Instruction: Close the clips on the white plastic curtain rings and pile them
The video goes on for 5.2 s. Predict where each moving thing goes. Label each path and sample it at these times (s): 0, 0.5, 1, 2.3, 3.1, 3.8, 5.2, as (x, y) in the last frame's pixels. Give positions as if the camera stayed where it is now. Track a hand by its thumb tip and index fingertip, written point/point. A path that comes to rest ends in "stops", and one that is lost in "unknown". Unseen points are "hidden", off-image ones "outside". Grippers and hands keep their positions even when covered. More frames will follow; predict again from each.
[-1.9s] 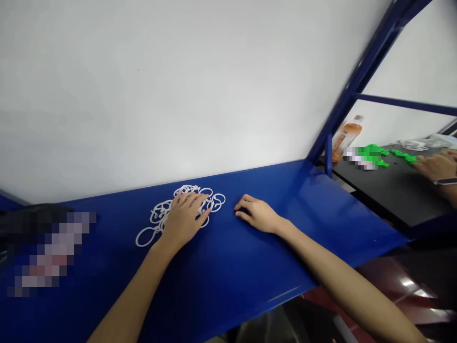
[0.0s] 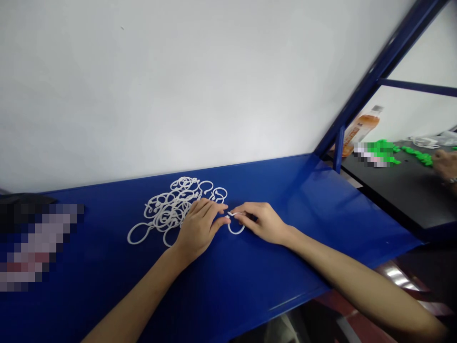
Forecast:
white plastic curtain ring: (236, 225) (236, 233) (256, 199) (268, 193) stops
white plastic curtain ring: (216, 198) (216, 198) (216, 198) (235, 222) (237, 230) (262, 187) (264, 184)
white plastic curtain ring: (220, 193) (220, 193) (220, 193) (220, 193) (220, 193) (223, 207) (238, 221)
left hand: (229, 217)/(227, 210) (227, 217)/(222, 228) (221, 210)/(217, 203) (230, 218)/(233, 215) (229, 215)/(227, 220) (224, 215)/(228, 208) (226, 211)/(222, 201)
right hand: (237, 216)/(232, 216) (236, 228)/(232, 229) (259, 193)/(251, 192) (237, 215)/(231, 207) (235, 226)/(231, 227) (263, 181)/(260, 178) (237, 215)/(231, 215)

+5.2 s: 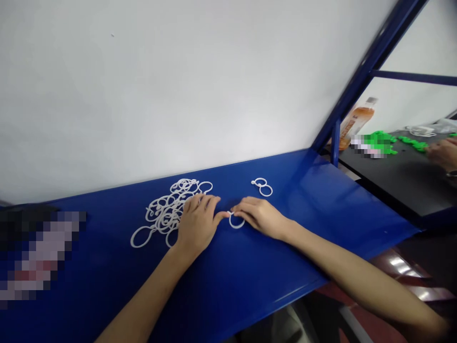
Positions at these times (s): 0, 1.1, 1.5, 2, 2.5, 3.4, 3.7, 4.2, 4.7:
white plastic curtain ring: (237, 220) hidden hidden hidden (261, 188) stops
white plastic curtain ring: (205, 187) (205, 187) (216, 200) (229, 209) (234, 212) (239, 230) (243, 211) (266, 179) (270, 180)
white plastic curtain ring: hidden hidden hidden hidden hidden hidden hidden (203, 218) (234, 205)
left hand: (225, 211)/(221, 201) (218, 206)/(214, 196) (221, 210)/(226, 205) (230, 212)/(234, 207) (231, 207)/(224, 210) (230, 215)/(231, 220) (220, 206)/(218, 200) (192, 198)/(189, 198) (229, 218)/(232, 214)
right hand: (237, 214)/(231, 214) (242, 195)/(237, 189) (239, 199)/(235, 193) (245, 201)/(235, 198) (238, 212)/(235, 209) (238, 222)/(235, 225) (242, 204)/(236, 204) (264, 175)/(262, 176) (254, 182)/(250, 181)

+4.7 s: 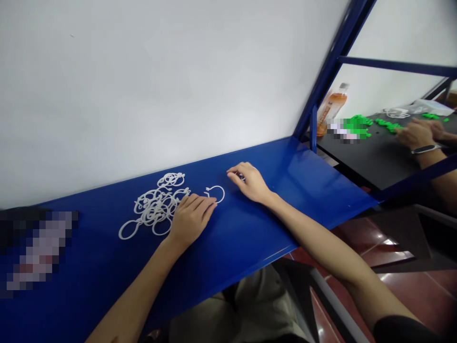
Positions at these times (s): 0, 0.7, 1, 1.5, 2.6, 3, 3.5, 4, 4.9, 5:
white plastic curtain ring: (216, 194) (218, 206) (213, 199) (215, 212) (254, 170) (254, 170) (253, 172) stops
white plastic curtain ring: hidden hidden hidden hidden (190, 206) (191, 207) (196, 211) (214, 213) (216, 213) (218, 203)
left hand: (211, 206)/(215, 202) (209, 201)/(209, 200) (203, 196)/(202, 200) (206, 202)/(205, 205) (184, 204)/(194, 192) (184, 204)/(196, 197) (198, 204)/(203, 201) (207, 204)/(209, 204) (204, 203)/(207, 191) (205, 200)/(203, 187)
right hand: (233, 172)/(231, 171) (215, 201)/(210, 198) (215, 200)/(208, 195) (214, 208)/(211, 209) (254, 168)/(254, 169) (256, 166)/(253, 167) (233, 176)/(231, 174) (216, 206)/(210, 205) (214, 209)/(213, 212) (218, 198)/(214, 200)

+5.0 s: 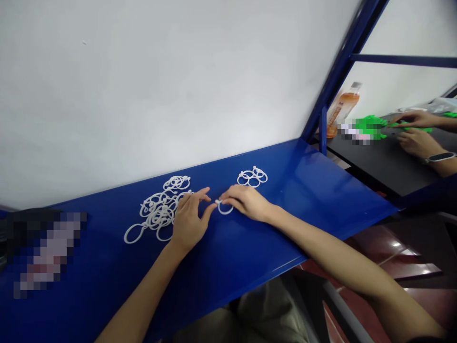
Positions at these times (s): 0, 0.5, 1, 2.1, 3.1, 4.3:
white plastic curtain ring: (225, 207) (264, 177) stops
white plastic curtain ring: hidden hidden (205, 198) (224, 207) (260, 171) hidden
white plastic curtain ring: hidden hidden hidden (206, 196) (208, 199) (220, 204)
left hand: (211, 203)/(209, 190) (201, 204)/(198, 196) (203, 201)/(204, 194) (216, 205)/(210, 202) (212, 207)/(211, 205) (215, 204)/(210, 209)
right hand: (224, 201)/(220, 203) (260, 165)/(258, 165) (257, 166)/(254, 167) (223, 203)/(216, 201) (258, 166)/(256, 166) (221, 208)/(217, 203)

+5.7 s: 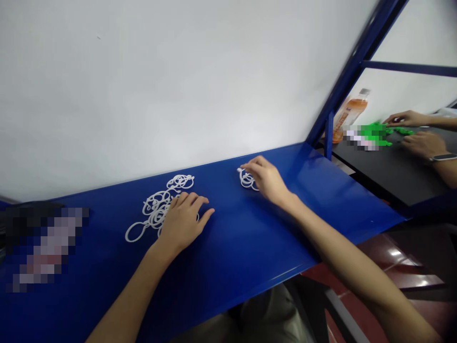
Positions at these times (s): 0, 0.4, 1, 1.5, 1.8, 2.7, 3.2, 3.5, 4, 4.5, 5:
white plastic curtain ring: (246, 175) (257, 171) hidden hidden hidden hidden hidden hidden hidden hidden hidden
white plastic curtain ring: hidden (194, 214) (203, 209) (208, 212) (210, 210) (221, 212) (215, 211) (219, 219) (244, 173) (244, 175) hidden
left hand: (212, 209)/(209, 204) (197, 217)/(204, 211) (204, 208)/(208, 204) (204, 202)/(206, 200) (206, 202)/(207, 203) (217, 206)/(218, 204) (213, 203)/(210, 200) (214, 208)/(211, 214) (197, 197)/(194, 193) (132, 187)/(112, 187) (141, 193)/(140, 190)
right hand: (248, 170)/(239, 170) (255, 166)/(252, 168) (231, 177)/(227, 178) (213, 211)/(213, 212) (220, 195)/(215, 197) (214, 211)/(219, 214) (217, 205)/(214, 204) (218, 212)/(215, 214) (246, 169)/(244, 170) (249, 168)/(249, 168) (240, 178)/(238, 178)

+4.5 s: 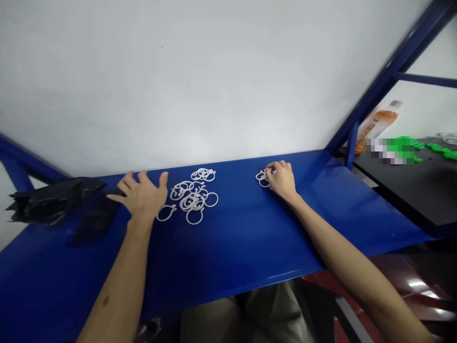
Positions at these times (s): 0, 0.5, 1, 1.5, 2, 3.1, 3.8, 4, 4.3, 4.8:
white plastic curtain ring: hidden hidden hidden hidden hidden hidden (200, 193) (200, 189) (212, 193) (229, 196)
left hand: (165, 173)/(147, 172) (170, 180)/(168, 178) (199, 199)/(207, 194) (197, 202)/(201, 197) (194, 195)/(195, 197) (200, 186)/(207, 180) (208, 188)/(211, 181) (209, 186)/(206, 180) (215, 185)/(206, 185) (224, 188)/(220, 192)
right hand: (268, 169)/(267, 169) (259, 177)/(257, 177) (246, 191)/(244, 191) (244, 192)/(243, 193) (244, 194)/(242, 194) (243, 196)/(242, 195) (240, 200)/(239, 199) (239, 200)/(239, 199) (235, 208)/(231, 195) (231, 202)/(230, 202)

